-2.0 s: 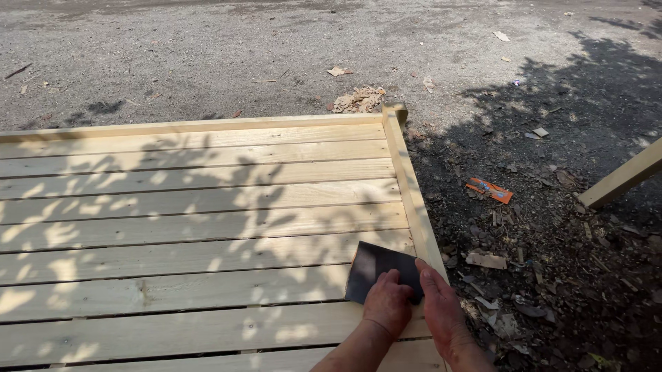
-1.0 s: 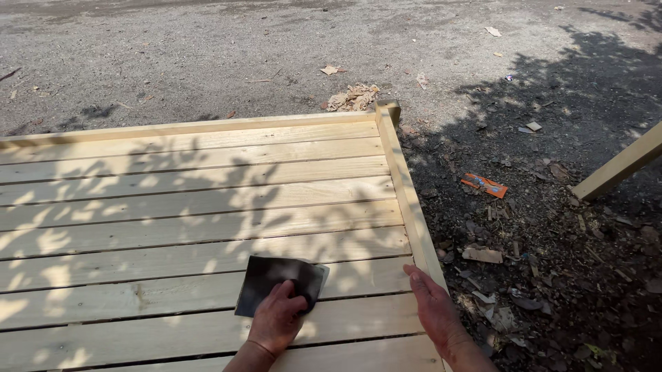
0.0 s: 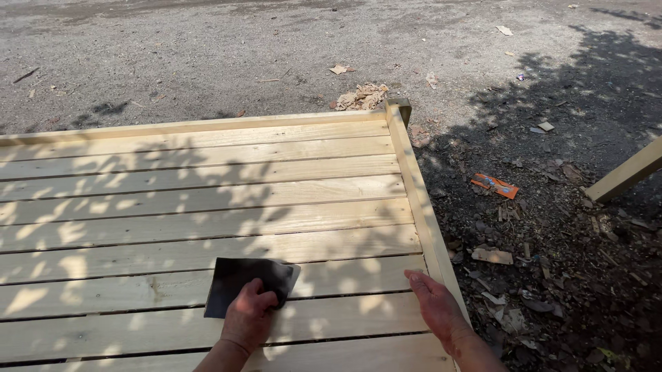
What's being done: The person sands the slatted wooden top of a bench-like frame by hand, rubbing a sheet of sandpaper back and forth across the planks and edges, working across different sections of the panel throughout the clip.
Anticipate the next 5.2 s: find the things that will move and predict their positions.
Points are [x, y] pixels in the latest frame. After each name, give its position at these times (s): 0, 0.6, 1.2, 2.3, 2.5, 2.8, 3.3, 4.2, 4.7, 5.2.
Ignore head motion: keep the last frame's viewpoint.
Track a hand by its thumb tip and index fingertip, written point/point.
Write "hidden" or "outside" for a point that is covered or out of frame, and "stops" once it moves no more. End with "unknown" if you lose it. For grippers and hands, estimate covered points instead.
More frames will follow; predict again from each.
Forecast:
dark sandpaper sheet: [250, 287] [325, 279] [394, 269] [176, 281] [260, 274] [356, 267] [261, 290] [382, 300] [338, 307] [334, 309]
left hand: [273, 309]/[277, 305] [342, 300]/[350, 299] [411, 296]/[415, 296] [195, 306]/[206, 299] [275, 304]/[284, 297] [368, 294]/[375, 292] [278, 311]/[289, 304] [396, 336]/[404, 332] [354, 340]/[367, 337] [343, 343]/[355, 337]
right hand: [414, 276]/[405, 273] [434, 269]/[428, 260] [435, 269]/[427, 259] [398, 293]/[394, 279] [398, 290]/[394, 276] [420, 291]/[415, 279] [417, 283]/[412, 273] [446, 270]/[431, 266] [438, 273]/[423, 269] [431, 282]/[418, 277]

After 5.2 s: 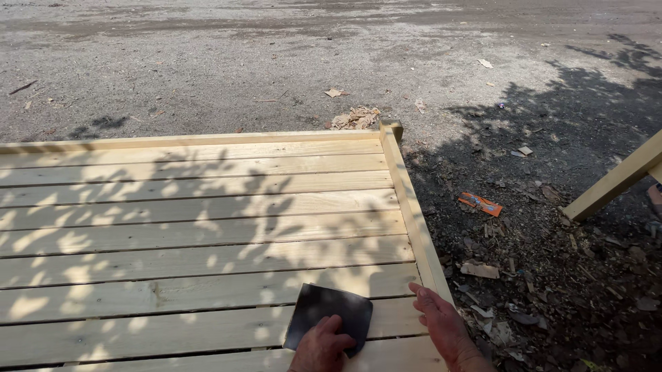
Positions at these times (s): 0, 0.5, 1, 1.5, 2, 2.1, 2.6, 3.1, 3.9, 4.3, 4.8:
dark sandpaper sheet: [329, 318] [353, 313] [268, 318] [243, 320] [311, 314] [270, 316] [284, 315] [228, 316] [245, 316] [162, 325] [147, 314]
left hand: [338, 352]/[350, 346] [362, 347]/[368, 344] [281, 352]/[291, 346] [260, 353]/[266, 341] [326, 350]/[326, 341] [292, 352]/[290, 340] [301, 350]/[301, 341] [253, 347]/[253, 337] [263, 347]/[263, 337] [199, 339]/[195, 336] [184, 318]/[181, 311]
right hand: [422, 291]/[410, 287] [417, 295]/[406, 292] [413, 296]/[401, 294] [416, 302]/[408, 299] [418, 307]/[413, 301] [418, 307]/[413, 301] [383, 313]/[378, 305] [387, 312]/[380, 307] [406, 315]/[401, 311] [395, 320]/[391, 316] [405, 318]/[400, 316]

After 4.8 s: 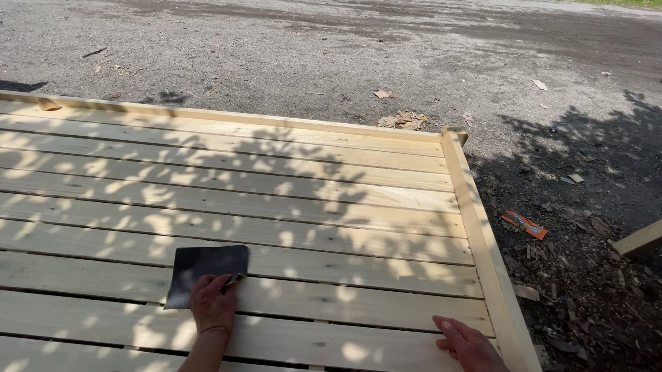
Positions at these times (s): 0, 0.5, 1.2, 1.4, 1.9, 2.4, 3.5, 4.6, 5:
dark sandpaper sheet: [207, 275] [329, 282] [360, 263] [263, 256] [377, 266] [270, 258] [356, 240] [359, 245] [340, 243]
left hand: [238, 284]/[236, 278] [342, 304]/[347, 298] [366, 296]/[370, 292] [275, 286]/[281, 275] [379, 297]/[387, 292] [302, 269]/[297, 249] [368, 255]/[374, 247] [375, 269]/[378, 268] [352, 266]/[361, 260]
right hand: [446, 323]/[438, 321] [442, 324]/[433, 322] [444, 326]/[436, 328] [443, 322]/[435, 325] [447, 318]/[438, 318] [434, 313]/[425, 314] [455, 301]/[442, 301] [451, 298]/[438, 301] [451, 306]/[440, 309]

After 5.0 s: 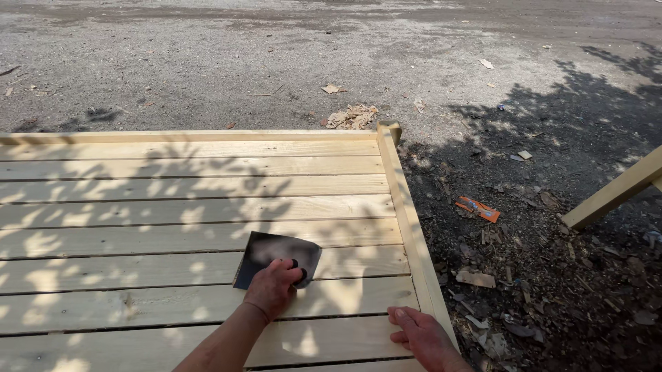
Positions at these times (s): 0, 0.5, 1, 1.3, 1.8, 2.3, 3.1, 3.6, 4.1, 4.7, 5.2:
dark sandpaper sheet: [276, 261] [324, 258] [263, 262] [351, 258] [259, 262] [262, 261] [266, 260] [326, 262] [271, 262] [255, 263] [316, 259]
left hand: [291, 284]/[301, 277] [339, 280]/[344, 279] [289, 280]/[294, 276] [365, 277]/[371, 277] [279, 284]/[280, 281] [287, 277]/[287, 275] [290, 285]/[295, 286] [342, 287]/[346, 286] [295, 288]/[298, 284] [277, 287]/[281, 282] [328, 283]/[336, 282]
right hand: [399, 311]/[392, 314] [396, 315]/[391, 315] [383, 311]/[379, 310] [390, 321]/[386, 316] [386, 319]/[383, 316] [388, 318]/[386, 315] [388, 317]/[386, 314] [389, 316]/[385, 313] [383, 318]/[380, 315] [383, 320]/[380, 316] [391, 321]/[387, 317]

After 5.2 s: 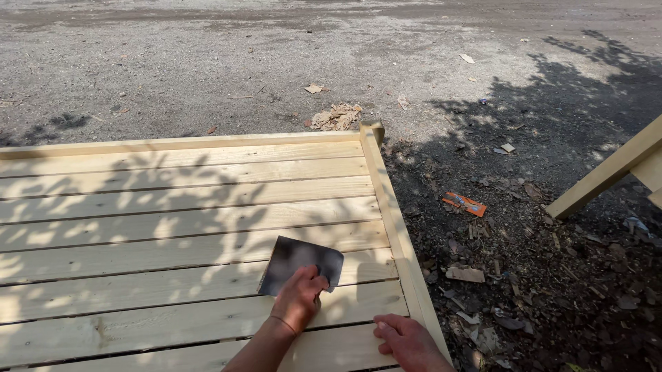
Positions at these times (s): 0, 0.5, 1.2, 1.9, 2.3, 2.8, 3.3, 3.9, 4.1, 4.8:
dark sandpaper sheet: [301, 267] [326, 263] [272, 269] [341, 261] [271, 271] [333, 264] [228, 273] [80, 322] [85, 331] [136, 337]
left hand: [314, 290]/[322, 289] [336, 291]/[343, 290] [291, 300]/[296, 296] [368, 283]/[370, 283] [295, 292]/[301, 291] [345, 286]/[355, 283] [243, 297]/[251, 294] [121, 313]/[116, 300] [132, 313]/[129, 306] [172, 330]/[175, 322]
right hand: [381, 325]/[377, 321] [377, 326]/[372, 321] [374, 325]/[371, 322] [378, 328]/[372, 327] [376, 329]/[371, 329] [382, 337]/[379, 335] [389, 328]/[385, 329] [397, 326]/[392, 328] stops

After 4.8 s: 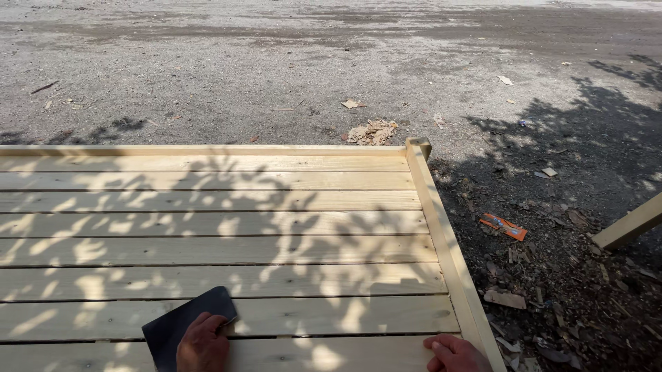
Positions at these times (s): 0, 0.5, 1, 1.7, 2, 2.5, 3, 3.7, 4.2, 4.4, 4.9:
dark sandpaper sheet: [190, 327] [202, 325] [207, 322] [195, 308] [196, 306] [189, 306] [165, 318] [167, 332] [256, 313] [191, 320] [300, 320]
left hand: [222, 324]/[224, 316] [233, 320]/[236, 311] [237, 314]/[240, 306] [230, 302]/[234, 297] [230, 297]/[233, 293] [223, 298]/[225, 294] [203, 311]/[205, 302] [196, 324]/[200, 315] [275, 316]/[280, 305] [221, 311]/[226, 303] [315, 333]/[319, 328]
right hand: [436, 344]/[428, 346] [433, 344]/[426, 346] [409, 351]/[406, 342] [405, 361]/[401, 336] [408, 364]/[405, 341] [404, 367]/[399, 343] [399, 371]/[393, 343] outside/[375, 351] outside/[376, 350] outside/[382, 348] outside/[386, 347]

